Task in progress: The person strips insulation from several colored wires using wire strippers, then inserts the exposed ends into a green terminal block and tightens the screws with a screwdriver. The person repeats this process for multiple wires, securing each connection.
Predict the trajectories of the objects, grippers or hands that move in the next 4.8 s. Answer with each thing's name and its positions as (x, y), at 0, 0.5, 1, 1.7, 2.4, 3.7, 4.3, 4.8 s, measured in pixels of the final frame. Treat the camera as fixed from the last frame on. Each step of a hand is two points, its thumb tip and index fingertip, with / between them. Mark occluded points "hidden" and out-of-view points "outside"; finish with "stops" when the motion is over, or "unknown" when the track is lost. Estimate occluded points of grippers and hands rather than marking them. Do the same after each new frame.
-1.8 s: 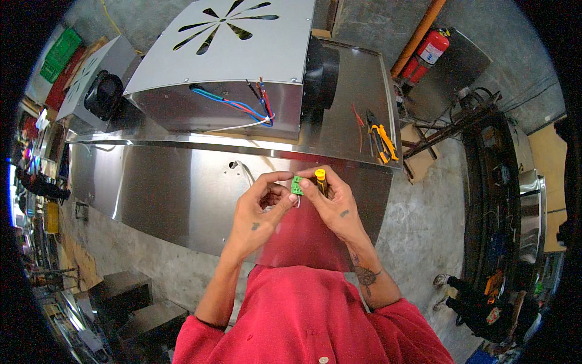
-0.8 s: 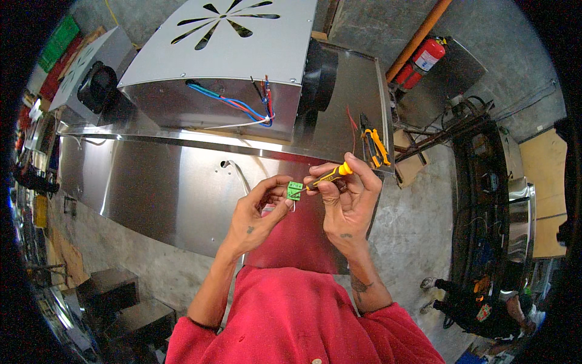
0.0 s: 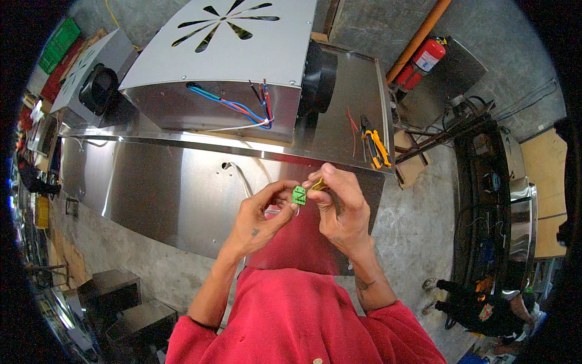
green terminal block on white cable: (299, 195) (297, 195) (296, 194) (295, 187) (301, 191) stops
yellow and black screwdriver: (317, 186) (307, 193) (311, 189) (317, 182) (311, 181) (324, 185) (338, 165) (328, 177)
left hand: (295, 208)/(294, 185) (296, 209)/(293, 184) (296, 208)/(291, 186) (293, 200)/(290, 176) (295, 201)/(296, 179) (300, 202)/(296, 182) (299, 198)/(296, 173) (293, 202)/(293, 177)
right hand: (314, 193)/(322, 167) (307, 202)/(308, 183) (309, 195)/(313, 172) (308, 196)/(321, 169) (310, 189)/(310, 166) (309, 194)/(325, 176) (327, 170)/(344, 144) (307, 177)/(325, 155)

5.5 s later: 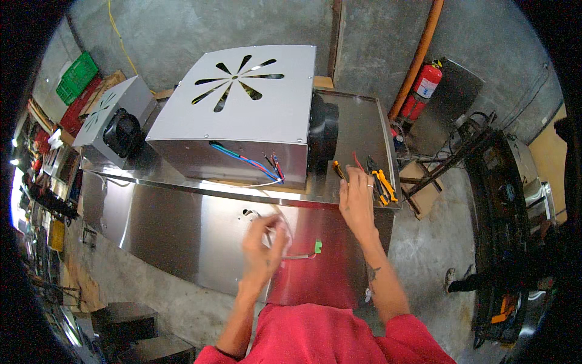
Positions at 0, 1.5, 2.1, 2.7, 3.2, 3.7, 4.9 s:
yellow and black screwdriver: (339, 171) (356, 165) stops
yellow and black wire strippers: (381, 182) (381, 182) (381, 182) (381, 182) (381, 182) (381, 182) (320, 216)
bunch of colored wires: (259, 167) (288, 185) (312, 174) (308, 178) (291, 182) (270, 193) (271, 202)
left hand: (285, 230)/(275, 214) (275, 189)/(274, 183) (300, 187)/(306, 172) (300, 189)/(301, 179) (285, 189)/(285, 183) (293, 193)/(289, 191) (303, 200)/(303, 191)
right hand: (344, 183)/(349, 168) (331, 178)/(327, 181) (318, 174)/(321, 170) (317, 175)/(318, 173) (313, 175)/(310, 171) (335, 174)/(337, 169) (316, 223)/(309, 222)

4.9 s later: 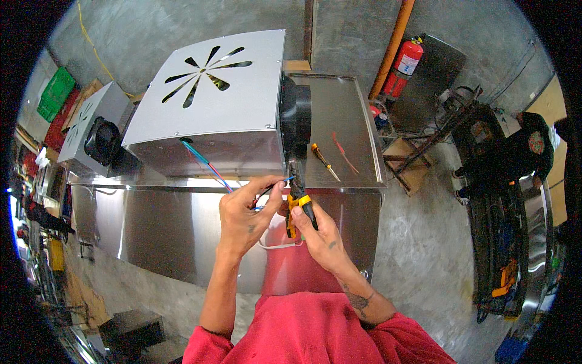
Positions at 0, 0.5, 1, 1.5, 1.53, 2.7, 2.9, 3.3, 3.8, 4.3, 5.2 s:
yellow and black wire strippers: (300, 202) (298, 202) (298, 202) (300, 200) (300, 200) (325, 189) (329, 182) (329, 190) (288, 196) (327, 167) (351, 153)
bunch of colored wires: (246, 193) (247, 198) (246, 198) (246, 198) (245, 197) (242, 184) (239, 188) (239, 182) (251, 195) (248, 186) (260, 179)
left hand: (279, 187)/(278, 178) (281, 191)/(281, 180) (282, 190)/(280, 182) (284, 188)/(280, 182) (283, 188)/(280, 182) (300, 203)/(292, 184) (307, 201)/(291, 183) (304, 201)/(292, 183) (277, 192)/(263, 202) (283, 182)/(257, 199) (285, 185)/(268, 157)
right hand: (295, 210)/(289, 210) (290, 211)/(294, 216) (289, 211)/(299, 215) (290, 209)/(303, 210) (290, 209)/(302, 209) (316, 198)/(327, 183) (323, 197)/(331, 181) (321, 206)/(317, 196) (285, 209)/(288, 199) (320, 172)/(323, 177) (271, 186)/(277, 183)

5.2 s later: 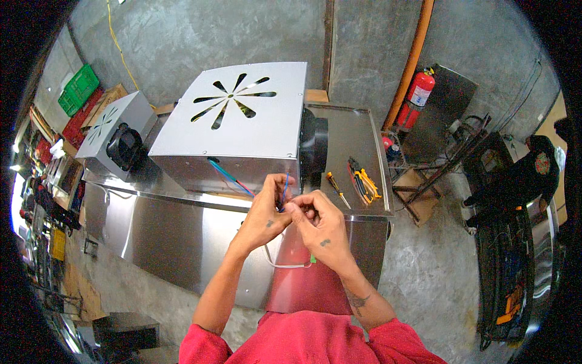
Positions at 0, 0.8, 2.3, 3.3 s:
bunch of colored wires: (279, 202) (290, 182) (278, 177) (272, 169)
left hand: (301, 209)/(288, 183) (289, 196)/(285, 181) (268, 168)/(270, 167) (264, 161)/(268, 160)
right hand: (289, 209)/(295, 206) (305, 184)/(310, 184) (296, 166)/(296, 164) (281, 186)/(283, 178)

